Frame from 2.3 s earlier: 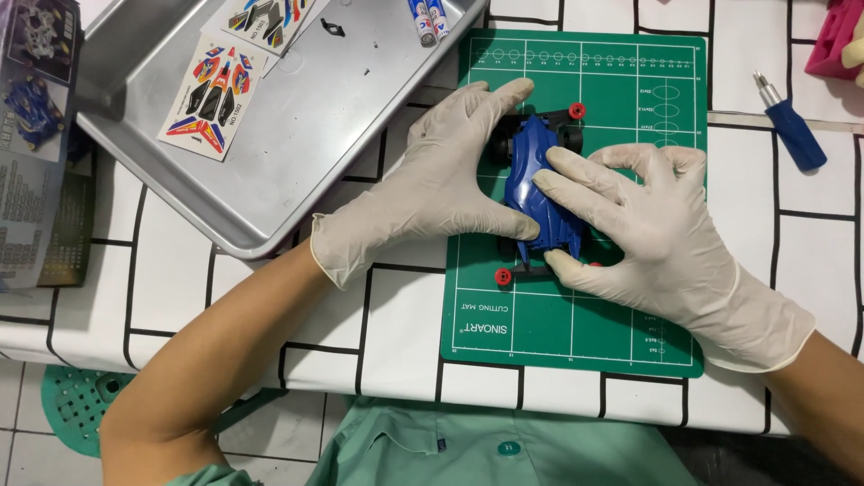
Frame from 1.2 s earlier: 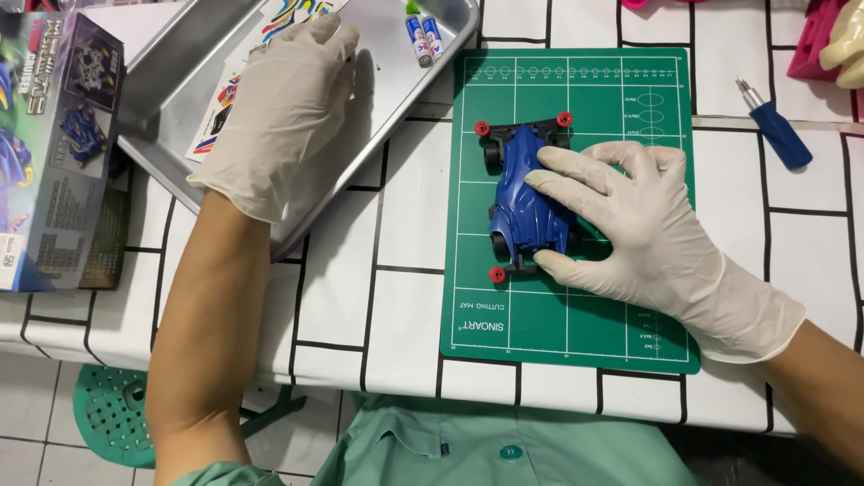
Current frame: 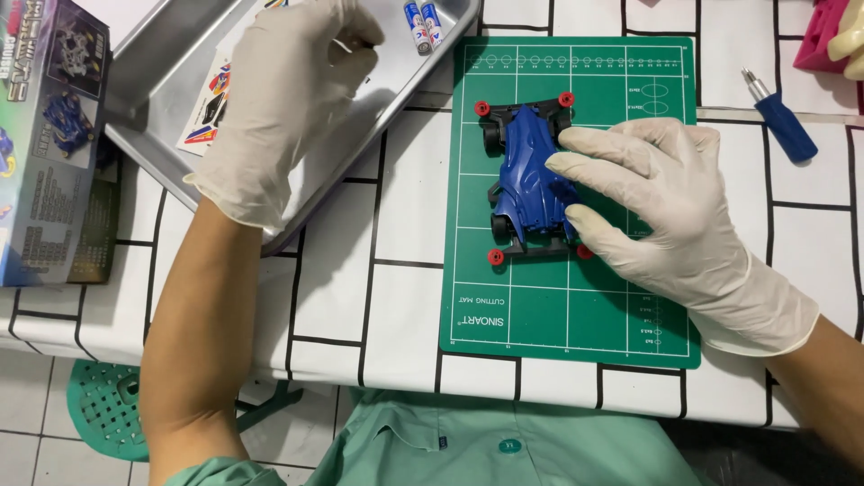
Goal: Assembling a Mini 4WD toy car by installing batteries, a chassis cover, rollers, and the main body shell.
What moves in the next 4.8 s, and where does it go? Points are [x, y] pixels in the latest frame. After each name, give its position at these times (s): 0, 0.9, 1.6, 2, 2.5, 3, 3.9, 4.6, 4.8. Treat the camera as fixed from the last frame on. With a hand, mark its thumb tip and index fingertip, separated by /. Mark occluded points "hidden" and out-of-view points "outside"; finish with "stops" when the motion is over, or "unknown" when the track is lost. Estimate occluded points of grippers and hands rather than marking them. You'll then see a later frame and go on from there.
small black body clip: [343, 46] [572, 195] [588, 195] hidden hidden hidden hidden hidden hidden
left hand: [358, 60]/[374, 44] [564, 180]/[594, 136] [565, 186]/[561, 117] [555, 213]/[536, 113] [548, 213]/[530, 109] [548, 212]/[527, 109] [546, 211]/[527, 111] [543, 212]/[515, 96] [544, 211]/[517, 97]
right hand: [566, 198]/[557, 160] [567, 202]/[587, 186] [574, 200]/[605, 180] [554, 217]/[546, 191] [542, 229]/[550, 231] [533, 234]/[535, 224] [531, 220]/[531, 222] [540, 205]/[525, 220] [551, 209]/[524, 218]

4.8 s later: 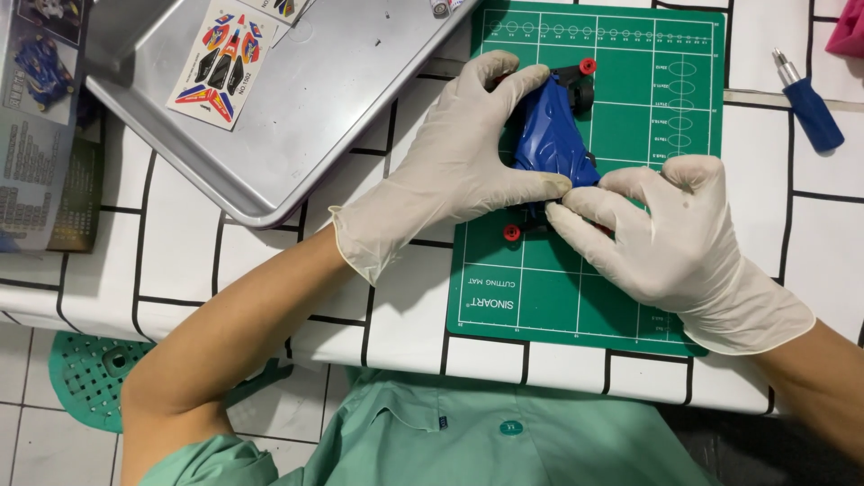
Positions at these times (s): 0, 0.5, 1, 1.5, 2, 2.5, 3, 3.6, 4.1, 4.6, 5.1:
blue Mini 4WD toy car: [553, 142] [552, 142] [552, 142] [551, 140] [550, 139] [549, 139] [549, 140] [544, 118] [545, 121] stops
red guide roller: [597, 235] [597, 235] [597, 235] [597, 235] [597, 235] [597, 235] [597, 235] [588, 238] [602, 245] [611, 238] [627, 229]
left hand: [565, 192]/[543, 67] [565, 192]/[541, 68] [566, 193]/[541, 65] [566, 191]/[539, 65] [565, 191]/[537, 65] [564, 189]/[537, 65] [566, 190]/[536, 68] [563, 161]/[531, 56] [561, 166]/[534, 59] [562, 169]/[513, 25] [564, 174]/[519, 30]
right hand: [577, 188]/[550, 197] [578, 185]/[561, 199] [563, 194]/[559, 199] [575, 195]/[567, 195] [558, 194]/[565, 203] [560, 195]/[568, 203] [614, 173]/[598, 175] [599, 244]/[593, 226] [610, 255]/[601, 243] [620, 245]/[594, 233] [638, 249]/[616, 225]

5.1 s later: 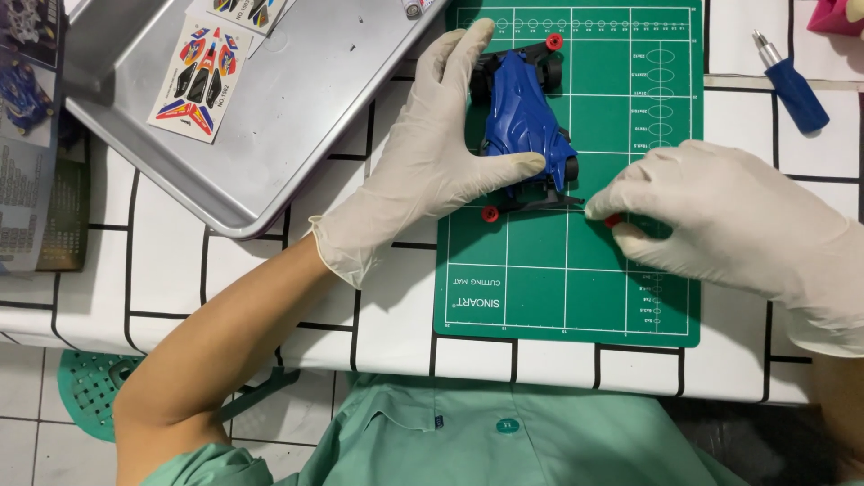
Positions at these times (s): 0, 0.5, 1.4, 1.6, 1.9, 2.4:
red guide roller: [613, 220] [587, 205] [580, 213] [580, 211] [587, 206] [587, 206]
left hand: [542, 168]/[487, 26] [545, 173]/[490, 28] [543, 177]/[492, 34] [544, 177]/[492, 32] [542, 156]/[484, 22] [336, 37]/[345, 20]
right hand: [622, 240]/[600, 217] [590, 197]/[589, 187] [578, 198]/[576, 190] [572, 213]/[580, 188] [593, 186]/[602, 165] [792, 25]/[793, 19]

